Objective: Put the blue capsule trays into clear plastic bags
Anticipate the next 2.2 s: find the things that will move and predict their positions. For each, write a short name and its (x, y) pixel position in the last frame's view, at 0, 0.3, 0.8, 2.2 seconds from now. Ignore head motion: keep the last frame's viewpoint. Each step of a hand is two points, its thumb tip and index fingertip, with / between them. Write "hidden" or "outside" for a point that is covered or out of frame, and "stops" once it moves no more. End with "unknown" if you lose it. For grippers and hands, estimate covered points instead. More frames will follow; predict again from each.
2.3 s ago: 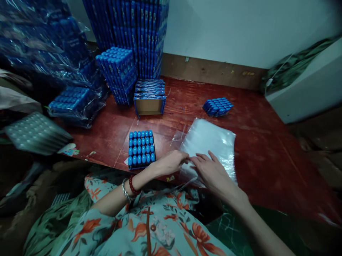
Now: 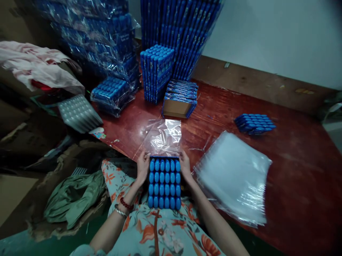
left hand: (149, 153)/(150, 155) (150, 160)/(150, 160) (151, 152)/(150, 156) (151, 158)/(149, 152)
right hand: (177, 152)/(175, 153) (178, 160)/(178, 156) (181, 152)/(179, 153) (180, 179)/(175, 178)

